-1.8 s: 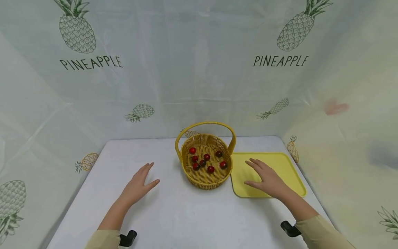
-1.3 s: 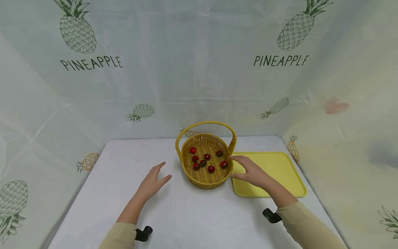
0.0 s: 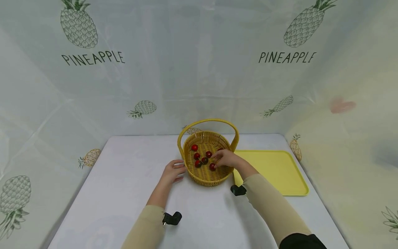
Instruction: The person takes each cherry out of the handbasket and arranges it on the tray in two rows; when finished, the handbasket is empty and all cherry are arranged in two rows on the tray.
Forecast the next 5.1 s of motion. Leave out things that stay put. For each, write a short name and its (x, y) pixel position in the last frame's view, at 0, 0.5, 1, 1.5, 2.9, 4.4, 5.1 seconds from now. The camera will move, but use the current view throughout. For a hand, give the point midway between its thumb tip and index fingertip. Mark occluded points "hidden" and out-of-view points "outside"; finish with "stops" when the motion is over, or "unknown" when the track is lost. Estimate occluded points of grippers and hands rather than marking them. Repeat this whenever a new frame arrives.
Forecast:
red cherry: (213, 167) (213, 167) (212, 166) (211, 167) (204, 170) (216, 165) (236, 163)
right hand: (214, 164) (213, 166) (213, 166) (212, 167) (204, 172) (215, 169) (237, 165)

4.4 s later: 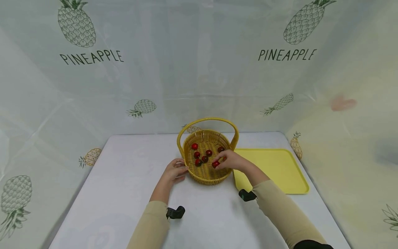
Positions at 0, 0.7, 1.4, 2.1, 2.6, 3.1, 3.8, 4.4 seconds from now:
red cherry: (216, 164) (236, 162) (243, 160) (242, 158) (239, 158) stops
right hand: (215, 168) (237, 164) (246, 161) (243, 160) (241, 160) (240, 161) (240, 159) (245, 156)

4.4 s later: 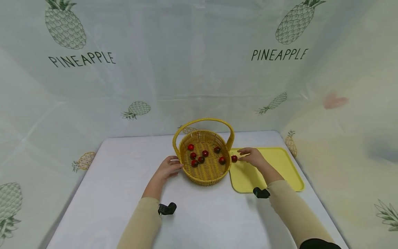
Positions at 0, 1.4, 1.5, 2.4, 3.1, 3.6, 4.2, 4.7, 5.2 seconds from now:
red cherry: (194, 163) (194, 163) (194, 163) (194, 163) (194, 163) (193, 164) (194, 163) (198, 160) (209, 161)
right hand: (240, 156) (207, 165) (205, 165) (195, 164) (194, 165) (194, 166) (194, 166) (198, 163) (207, 164)

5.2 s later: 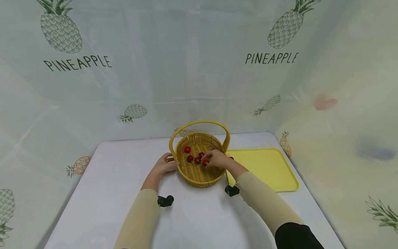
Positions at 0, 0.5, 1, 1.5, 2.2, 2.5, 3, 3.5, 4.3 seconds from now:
red cherry: (205, 163) (214, 161) (224, 158) (234, 156) (239, 157) stops
right hand: (204, 165) (211, 165) (222, 162) (234, 159) (239, 158) stops

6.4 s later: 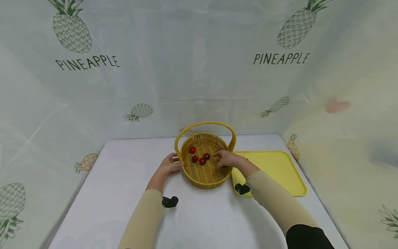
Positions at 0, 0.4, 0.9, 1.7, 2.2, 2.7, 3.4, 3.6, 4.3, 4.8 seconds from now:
red cherry: hidden hidden hidden (213, 170) (215, 170) (220, 167) (236, 162) (238, 163) (250, 164) (256, 164)
right hand: (214, 164) (215, 166) (215, 172) (214, 176) (215, 173) (220, 171) (233, 166) (236, 166) (249, 167) (255, 165)

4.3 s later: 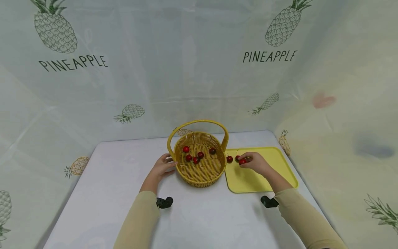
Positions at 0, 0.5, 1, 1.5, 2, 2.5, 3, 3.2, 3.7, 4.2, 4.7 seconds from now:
right hand: (242, 164) (248, 162) (249, 161) (250, 160) (250, 158) (250, 159) (251, 157) (250, 157) (249, 153) (234, 155) (216, 158)

